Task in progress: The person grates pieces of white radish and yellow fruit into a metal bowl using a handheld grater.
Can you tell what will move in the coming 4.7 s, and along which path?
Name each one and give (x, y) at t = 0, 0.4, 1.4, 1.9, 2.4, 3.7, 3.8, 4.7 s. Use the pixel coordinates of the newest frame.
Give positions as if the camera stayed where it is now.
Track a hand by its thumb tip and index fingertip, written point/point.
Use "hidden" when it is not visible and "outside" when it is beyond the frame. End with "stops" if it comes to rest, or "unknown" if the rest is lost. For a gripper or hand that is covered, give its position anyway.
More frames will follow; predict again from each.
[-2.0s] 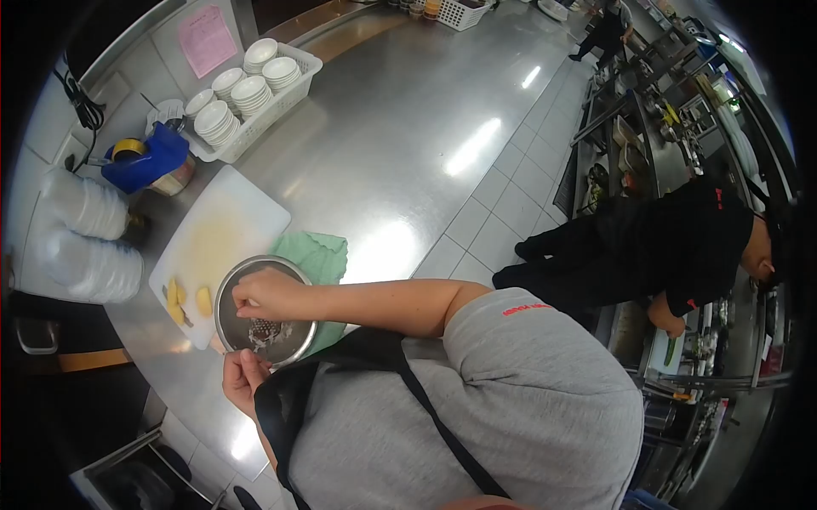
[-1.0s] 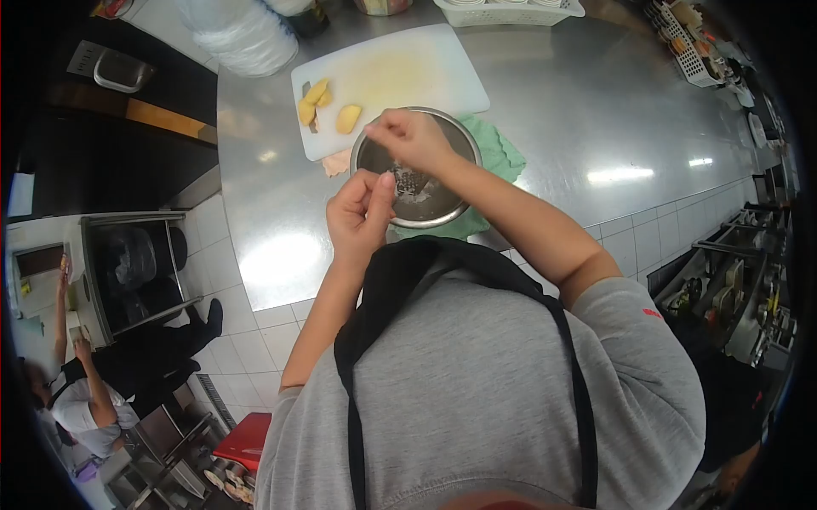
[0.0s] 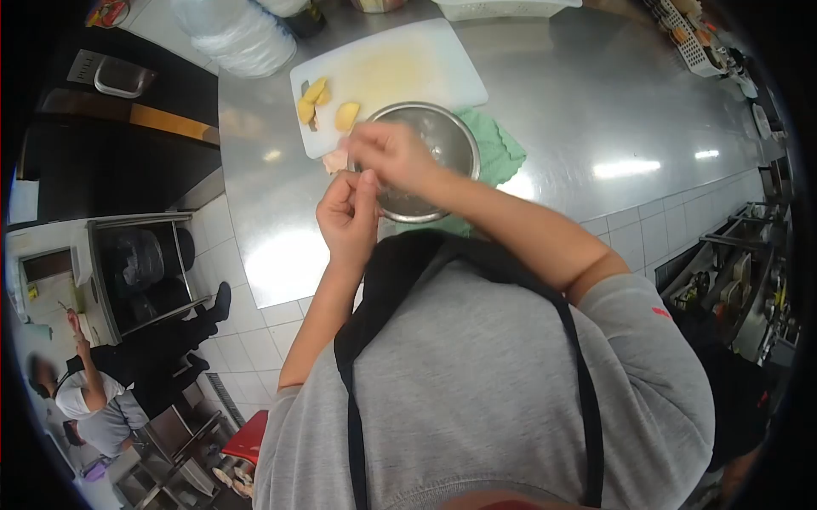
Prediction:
metal handheld grater: (391, 193) (405, 173) (386, 192) (402, 181) (402, 190) (401, 187) (404, 181) (404, 188)
left hand: (366, 175)/(373, 193) (367, 180)/(374, 197) (366, 164)/(375, 183) (373, 180)/(381, 198) (373, 193)/(382, 208) (386, 197)/(391, 213) (387, 194)/(393, 210) (379, 187)/(387, 204)
right hand: (351, 132)/(362, 147) (366, 117)/(381, 132) (346, 123)/(355, 146) (349, 114)/(362, 137) (351, 134)/(360, 157) (355, 137)/(355, 154) (365, 121)/(371, 138) (360, 118)/(369, 140)

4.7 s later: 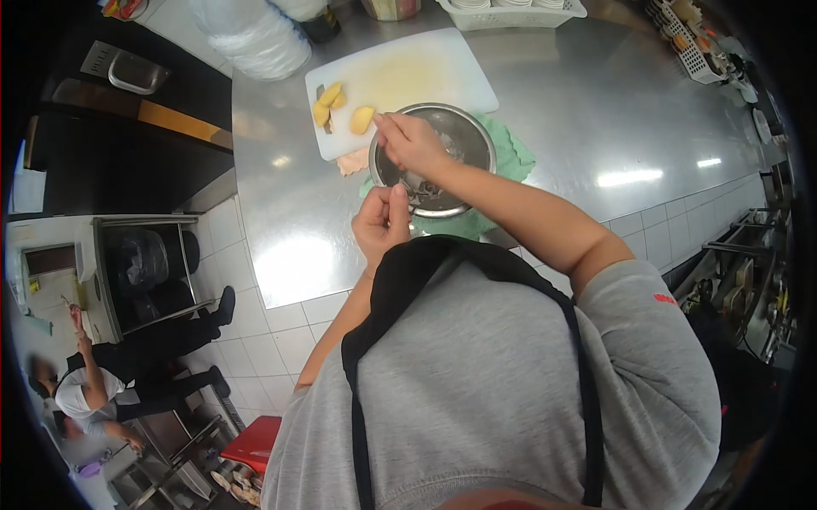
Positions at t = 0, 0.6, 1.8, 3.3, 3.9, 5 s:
metal handheld grater: (420, 186) (421, 161) (429, 160) (422, 173) (417, 183) (416, 184)
white radish piece: hidden (448, 161) (440, 136) hidden hidden hidden
left hand: (395, 185)/(402, 201) (385, 139)/(391, 164) (407, 155)/(413, 177) (406, 172)/(414, 190) (391, 164)/(402, 183) (393, 163)/(401, 182)
right hand: (378, 118)/(384, 140) (431, 152)/(435, 128) (432, 139)/(439, 133) (416, 158)/(416, 152) (408, 163)/(412, 160) (404, 164)/(411, 158)

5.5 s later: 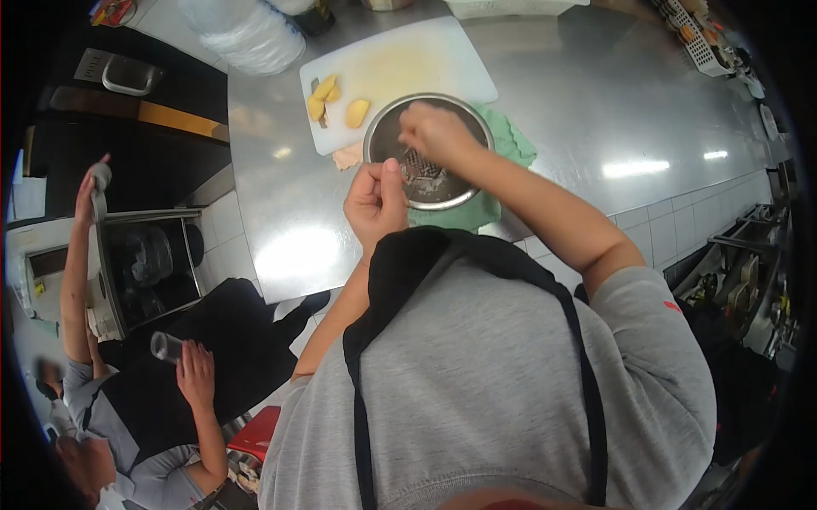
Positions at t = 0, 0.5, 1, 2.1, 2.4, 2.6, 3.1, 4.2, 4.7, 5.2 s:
metal handheld grater: (420, 164) (412, 187) (408, 184) (415, 172) (420, 167) (424, 167) (419, 190) (420, 169) (421, 169) (423, 191)
left hand: (388, 164)/(397, 181) (388, 171)/(395, 190) (386, 166)/(396, 183) (390, 161)/(400, 181) (389, 165)/(399, 187) (394, 165)/(402, 186) (400, 175)/(407, 194) (394, 173)/(402, 192) (396, 178)/(403, 198) (401, 199)/(407, 216)
right hand: (403, 142)/(413, 136) (396, 171)/(406, 163) (386, 159)/(395, 151) (412, 147)/(421, 139) (441, 155)/(444, 137) (432, 150)/(438, 130) (419, 162)/(421, 152) (421, 143)/(420, 136) (423, 143)/(423, 137) (427, 170)/(426, 163)

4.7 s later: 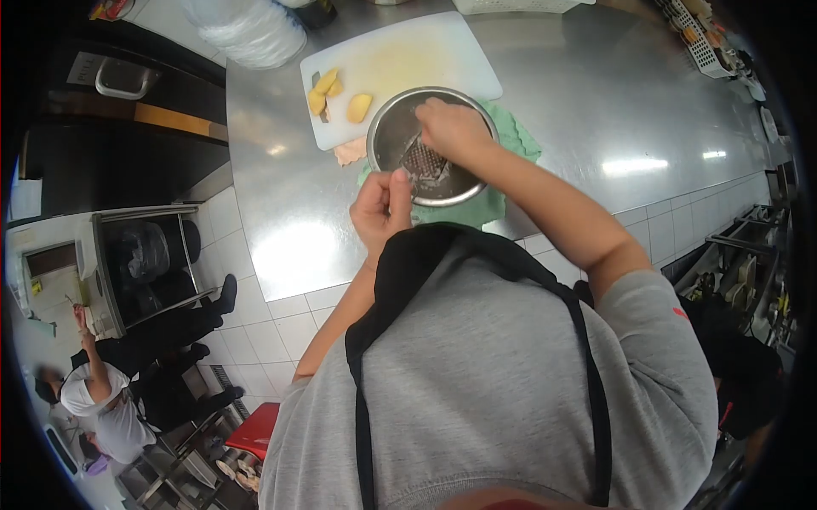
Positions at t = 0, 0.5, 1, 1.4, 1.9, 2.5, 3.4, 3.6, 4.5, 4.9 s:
metal handheld grater: (423, 159) (425, 181) (413, 192) (412, 182) (411, 170) (432, 156) (435, 158) (432, 157) (425, 164) (420, 153)
left hand: (398, 169)/(404, 188) (403, 189)/(409, 206) (393, 165)/(402, 185) unknown
right hand: (424, 135)/(424, 129) (428, 162)/(427, 155) (412, 168)/(406, 157) (418, 128)/(421, 124) (410, 136)/(414, 132) (426, 128)/(434, 123) (423, 124)/(436, 119) (418, 124)/(435, 123) (417, 129)/(421, 123) (414, 135)/(418, 126)

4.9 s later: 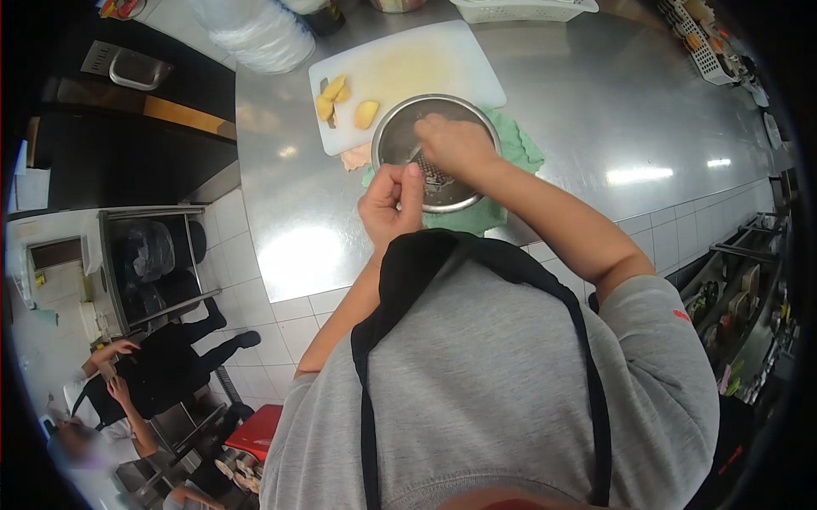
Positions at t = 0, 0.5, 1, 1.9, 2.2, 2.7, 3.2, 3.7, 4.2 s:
metal handheld grater: (431, 170) (432, 165) (425, 178) (427, 171) (427, 169) (414, 179) (405, 180) (424, 164) (425, 161)
white radish piece: hidden hidden hidden hidden hidden hidden hidden (431, 136) (463, 156)
left hand: (415, 172)/(419, 191) (414, 178)/(417, 195) (408, 181)/(413, 198) (401, 174)/(405, 192) (403, 172)/(408, 190) (395, 173)/(401, 190) (385, 164)/(391, 181) (387, 155)/(395, 176) (394, 160)/(399, 179)
right hand: (425, 148)/(429, 139) (433, 133)/(435, 128) (421, 149)/(420, 143) (426, 145)/(427, 138) (424, 135)/(428, 131) (416, 153)/(417, 148) (411, 158)/(411, 152) (416, 135)/(424, 123) (460, 167)/(453, 151)

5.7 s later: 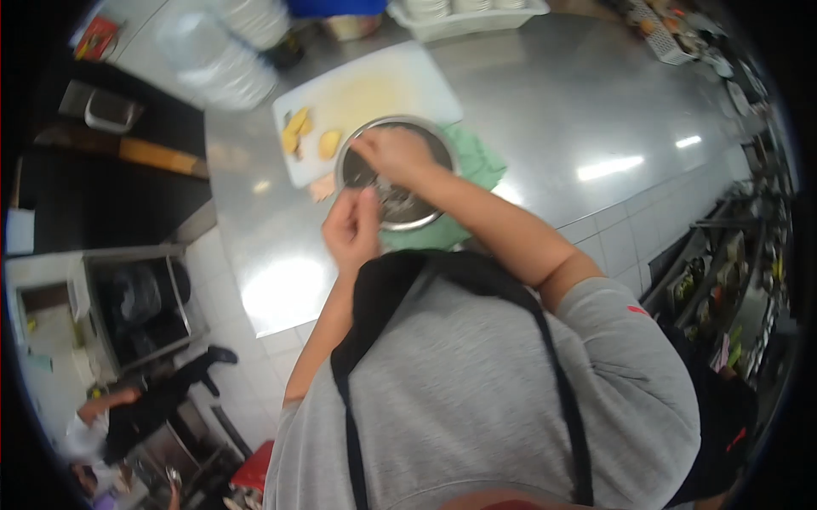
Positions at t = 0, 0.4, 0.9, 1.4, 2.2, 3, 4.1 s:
left hand: (366, 191)/(375, 209) (375, 197)/(381, 217) (364, 197)/(373, 217) (365, 203)/(374, 221) (366, 202)/(374, 218) (381, 210)/(394, 220) (365, 211)/(386, 225)
right hand: (354, 142)/(371, 150) (357, 156)/(367, 160) (352, 160)/(361, 163) (354, 152)/(365, 158) (363, 148)/(377, 155) (390, 174)/(395, 167) (387, 173)/(395, 172)

